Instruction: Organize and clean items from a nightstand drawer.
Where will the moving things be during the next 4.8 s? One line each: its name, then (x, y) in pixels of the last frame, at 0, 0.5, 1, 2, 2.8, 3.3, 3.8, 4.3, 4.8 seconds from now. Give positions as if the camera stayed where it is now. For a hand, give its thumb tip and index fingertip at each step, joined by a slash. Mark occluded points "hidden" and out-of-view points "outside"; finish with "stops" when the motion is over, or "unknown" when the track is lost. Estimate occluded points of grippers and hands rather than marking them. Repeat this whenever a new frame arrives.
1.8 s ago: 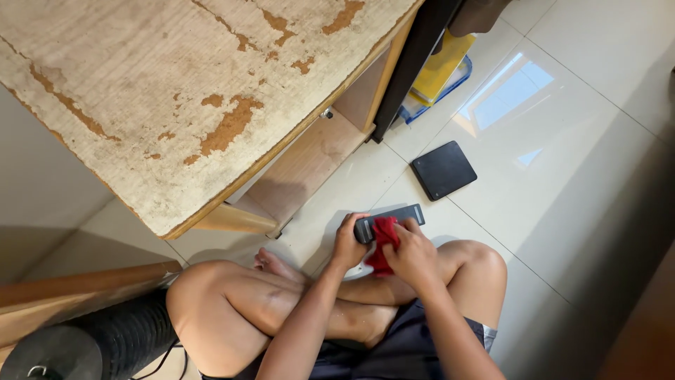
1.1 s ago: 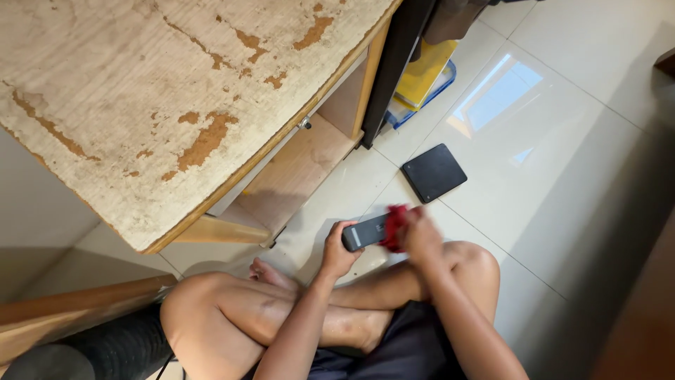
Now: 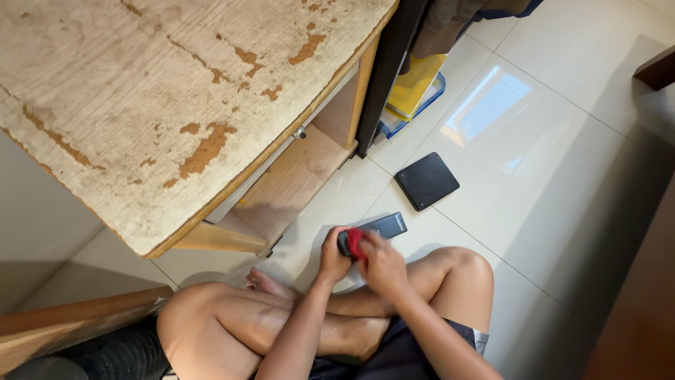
red cloth: (355, 243) (370, 237) (383, 244) (373, 258) (378, 280) (386, 273) (400, 254) (401, 223) (390, 219)
long dark gray speaker: (373, 232) (366, 232) (367, 233) (368, 234) (371, 237) (375, 232) (358, 238) (360, 246) (358, 253)
left hand: (359, 249)/(350, 228) (355, 249)/(344, 225) (354, 251)/(344, 227) (353, 253)/(347, 229) (362, 252)/(353, 231) (358, 268)/(372, 252) (348, 260)/(343, 240) (344, 269)/(343, 243) (343, 268)/(344, 247)
right hand: (361, 258)/(360, 244) (378, 243)/(378, 231) (390, 249)/(393, 239) (381, 242)/(386, 228) (385, 264)/(380, 256) (384, 241)/(379, 235) (394, 249)/(405, 241) (405, 215)/(404, 206) (386, 226)/(395, 212)

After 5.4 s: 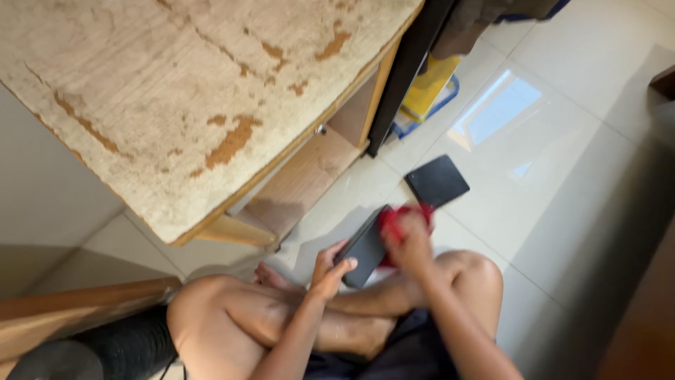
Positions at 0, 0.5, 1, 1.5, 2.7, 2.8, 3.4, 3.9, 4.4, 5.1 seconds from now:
red cloth: (394, 227) (431, 205) (384, 231) (413, 232) (476, 228) (445, 224) (367, 229) (375, 238) (386, 234) (368, 245)
long dark gray speaker: (366, 247) (375, 242) (375, 223) (405, 212) (473, 211) stops
black leather organizer: hidden hidden hidden hidden hidden hidden hidden hidden (301, 171) (357, 228)
left hand: (352, 262)/(351, 242) (359, 259)/(356, 236) (378, 259)/(358, 222) (402, 246)/(386, 210) (445, 236)/(448, 213) (406, 229)/(407, 215) (235, 157)/(232, 149) (247, 158)/(236, 159) (285, 189)/(282, 197) (324, 255)/(326, 257)
right hand: (387, 232)/(389, 231) (445, 197)/(445, 192) (372, 249)/(374, 236) (407, 235)/(402, 225) (514, 226)/(490, 207) (474, 217)/(453, 204) (381, 210)/(367, 205) (390, 220)/(377, 214) (402, 221)/(390, 209) (344, 282)/(342, 252)

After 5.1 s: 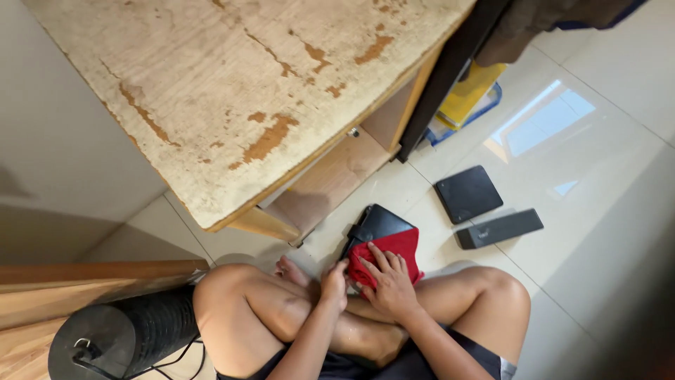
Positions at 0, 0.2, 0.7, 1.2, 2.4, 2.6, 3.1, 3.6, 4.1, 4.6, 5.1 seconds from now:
red cloth: (388, 253) (398, 224) (396, 209) (389, 233) (405, 221) (383, 251) (391, 239) (456, 226) (390, 246) (400, 238) (391, 229)
black leather organizer: (378, 234) (372, 248) (374, 249) (376, 244) (375, 246) (377, 239) (368, 233) (374, 243) (380, 247) (377, 242) (371, 249)
left hand: (342, 258)/(344, 260) (349, 259)/(354, 260) (372, 267)/(362, 253) (371, 262)/(359, 249) (370, 260)/(359, 247) (359, 253)/(355, 245) (354, 252)/(347, 243) (362, 263)/(348, 246) (356, 268)/(358, 233) (365, 263)/(352, 242) (368, 262)/(346, 234)
right hand: (361, 287)/(362, 258) (399, 234)/(403, 209) (383, 204)/(393, 199) (381, 244)/(386, 230) (402, 214)/(418, 214) (379, 258)/(394, 242) (394, 224)/(391, 237) (485, 212)/(473, 213) (374, 249)/(378, 234) (382, 227)/(389, 211) (377, 227)/(377, 219)

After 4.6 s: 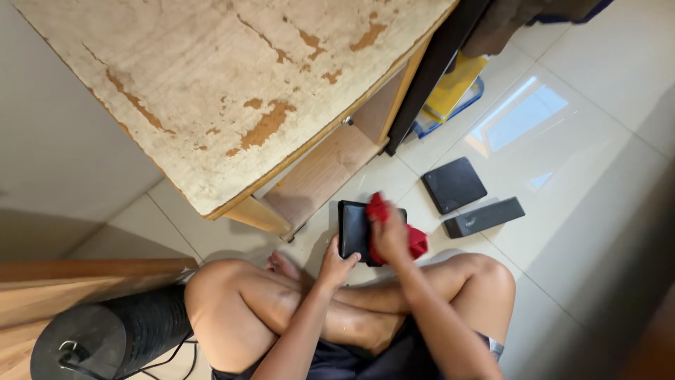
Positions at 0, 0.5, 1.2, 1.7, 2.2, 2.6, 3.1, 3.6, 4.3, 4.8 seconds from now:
red cloth: (392, 227) (384, 218) (392, 213) (361, 231) (387, 219) (388, 241) (451, 231) (599, 270) (565, 263) (384, 211)
black leather organizer: (369, 232) (362, 239) (371, 243) (359, 229) (345, 229) (387, 214) (392, 215) (558, 203) (557, 240) (553, 254)
left hand: (357, 253)/(344, 232) (360, 252)/(338, 224) (365, 256)/(356, 222) (342, 233)/(340, 222) (330, 238)/(328, 231) (350, 235)/(359, 231) (361, 226)/(369, 224) (525, 224)/(516, 200) (526, 250)/(515, 256) (322, 159)/(315, 154)
right hand: (375, 217)/(382, 201) (370, 216)/(370, 208) (375, 215)/(373, 207) (355, 237)/(362, 220) (379, 231)/(386, 215) (381, 250)/(380, 235) (469, 222)/(464, 220) (630, 284)/(634, 266) (591, 269)/(589, 260) (404, 187)/(388, 190)

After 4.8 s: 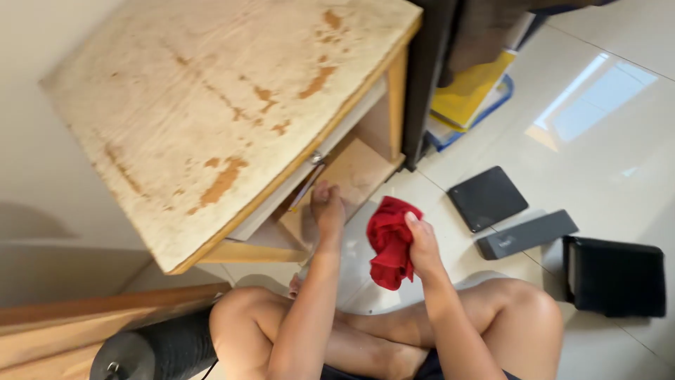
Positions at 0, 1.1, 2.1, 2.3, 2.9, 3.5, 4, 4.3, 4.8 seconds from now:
red cloth: (391, 240) (417, 251) (388, 266) (380, 282) (399, 272) (425, 297) (599, 298) (636, 313) (620, 295)
yellow striped notepad: hidden (385, 275) (379, 245) (375, 253) (367, 254) (399, 211) (581, 255) (590, 268) (623, 278)
left hand: (335, 186)/(329, 182) (360, 281)/(370, 279) (373, 259)/(393, 252) (347, 253)/(389, 251) (354, 249)/(383, 248) (391, 206)/(396, 199) (586, 258)/(570, 258) (596, 265)/(581, 262) (579, 244)/(579, 225)
right hand: (411, 214)/(396, 217) (426, 238)/(422, 228) (387, 270)/(389, 255) (371, 290)/(381, 271) (391, 277)/(397, 263) (433, 282)/(428, 270) (644, 309)/(640, 284) outside (668, 298)/(659, 272)

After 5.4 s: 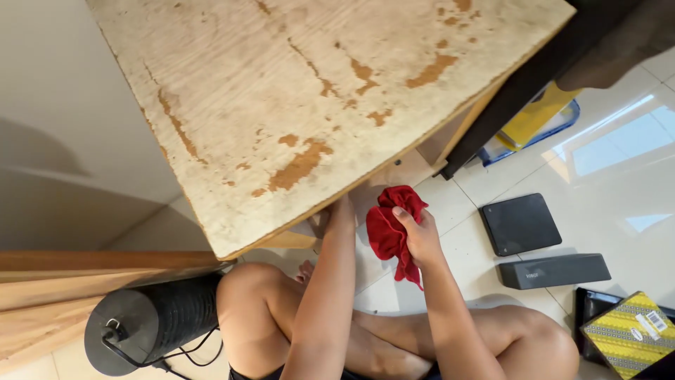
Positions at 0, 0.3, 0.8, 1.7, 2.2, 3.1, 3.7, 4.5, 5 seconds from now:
red cloth: (394, 227) (404, 235) (441, 263) (427, 248) (413, 262) (515, 262) (393, 271) (406, 242) (414, 260)
orange paperback book: (345, 169) (355, 173) (372, 181) (400, 279) (391, 292) (412, 285) (406, 267) (392, 260) (390, 262)
left hand: (324, 191)/(320, 191) (327, 181)/(323, 182) (354, 202)/(350, 210) (369, 281)/(371, 274) (377, 295)/(376, 275) (391, 330)/(418, 297) (366, 301)/(377, 270) (378, 285)/(366, 253) (372, 261)/(369, 253)
right hand: (398, 209)/(393, 203) (411, 213)/(408, 208) (465, 249)/(459, 235) (425, 229)/(431, 225) (406, 246)/(409, 241) (531, 256)/(542, 249) (391, 273)/(396, 254) (402, 234)/(405, 229) (408, 261)/(412, 262)

